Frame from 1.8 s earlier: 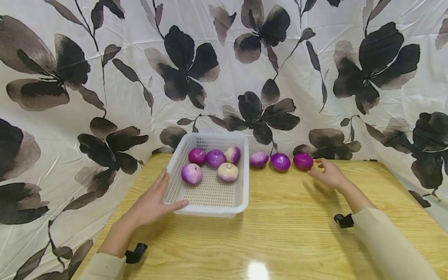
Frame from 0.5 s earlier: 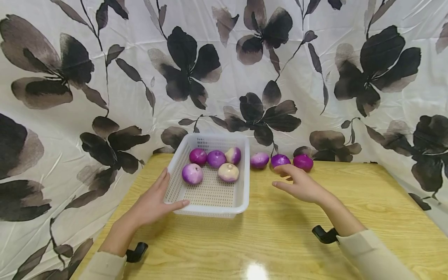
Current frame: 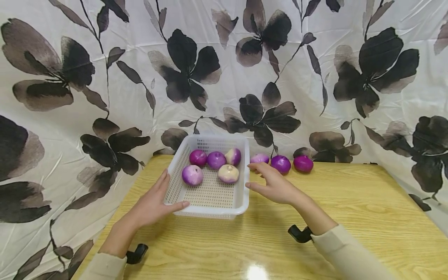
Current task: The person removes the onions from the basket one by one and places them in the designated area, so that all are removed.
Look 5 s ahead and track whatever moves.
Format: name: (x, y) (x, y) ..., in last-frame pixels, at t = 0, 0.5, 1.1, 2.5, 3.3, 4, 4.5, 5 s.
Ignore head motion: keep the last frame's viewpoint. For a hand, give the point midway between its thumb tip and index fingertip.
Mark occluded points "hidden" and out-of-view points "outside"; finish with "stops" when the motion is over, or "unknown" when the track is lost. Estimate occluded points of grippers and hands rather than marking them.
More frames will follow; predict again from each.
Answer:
cream onion with pink base: (228, 174) (228, 174) (227, 174) (224, 178) (220, 174) (221, 168) (227, 168) (239, 165)
right hand: (241, 174) (225, 169) (219, 170) (218, 180) (211, 174) (214, 168) (220, 168) (232, 164)

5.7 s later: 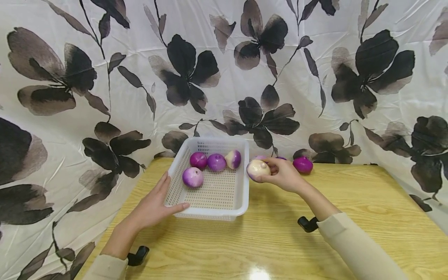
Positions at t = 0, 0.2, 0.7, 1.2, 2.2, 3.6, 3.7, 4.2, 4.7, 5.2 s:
cream onion with pink base: (258, 170) (263, 173) (264, 179) (261, 181) (260, 183) stops
right hand: (251, 168) (256, 170) (258, 177) (254, 178) (254, 179) (252, 182) (253, 181) (260, 183) (268, 184) (261, 185)

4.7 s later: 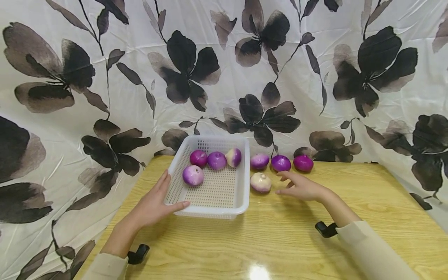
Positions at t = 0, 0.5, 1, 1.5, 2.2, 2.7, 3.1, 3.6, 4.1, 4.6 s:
lilac and white onion: (193, 175) (193, 175) (193, 175) (193, 175) (193, 175) (193, 175) (193, 177) (192, 178) (190, 176) (191, 165)
right hand: (269, 182) (262, 183) (233, 175) (206, 151) (192, 155) (189, 169) (188, 173) (186, 176) (185, 173) (185, 162)

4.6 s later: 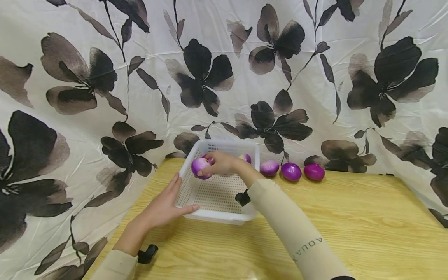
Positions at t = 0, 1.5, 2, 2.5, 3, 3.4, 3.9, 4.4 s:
lilac and white onion: (202, 168) (246, 173) (258, 176) (269, 179) (289, 182) (296, 185) stops
right hand: (196, 165) (238, 172) (251, 176) (263, 179) (281, 181) (288, 183) stops

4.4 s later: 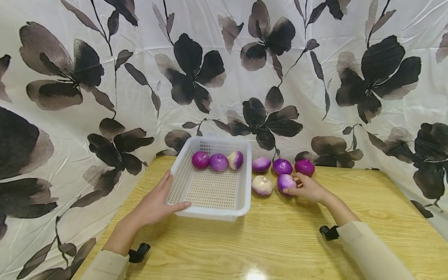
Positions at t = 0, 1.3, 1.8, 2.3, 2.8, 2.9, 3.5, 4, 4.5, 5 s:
right hand: (279, 182) (283, 184) (288, 181) (276, 174) (253, 166) (249, 163) (230, 156) (228, 158) (228, 161) (228, 162)

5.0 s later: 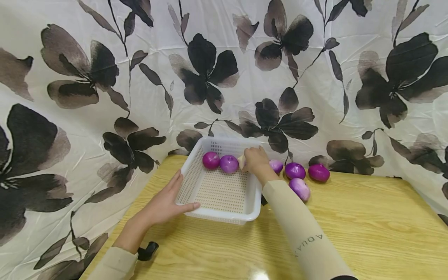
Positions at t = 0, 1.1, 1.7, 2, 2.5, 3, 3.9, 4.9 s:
half cream, half purple onion: (245, 162) (251, 155) (255, 167) (259, 172) (279, 180) (305, 182) (326, 188) (320, 187)
right hand: (239, 164) (242, 156) (248, 166) (251, 171) (273, 178) (298, 179) (319, 184) (319, 192)

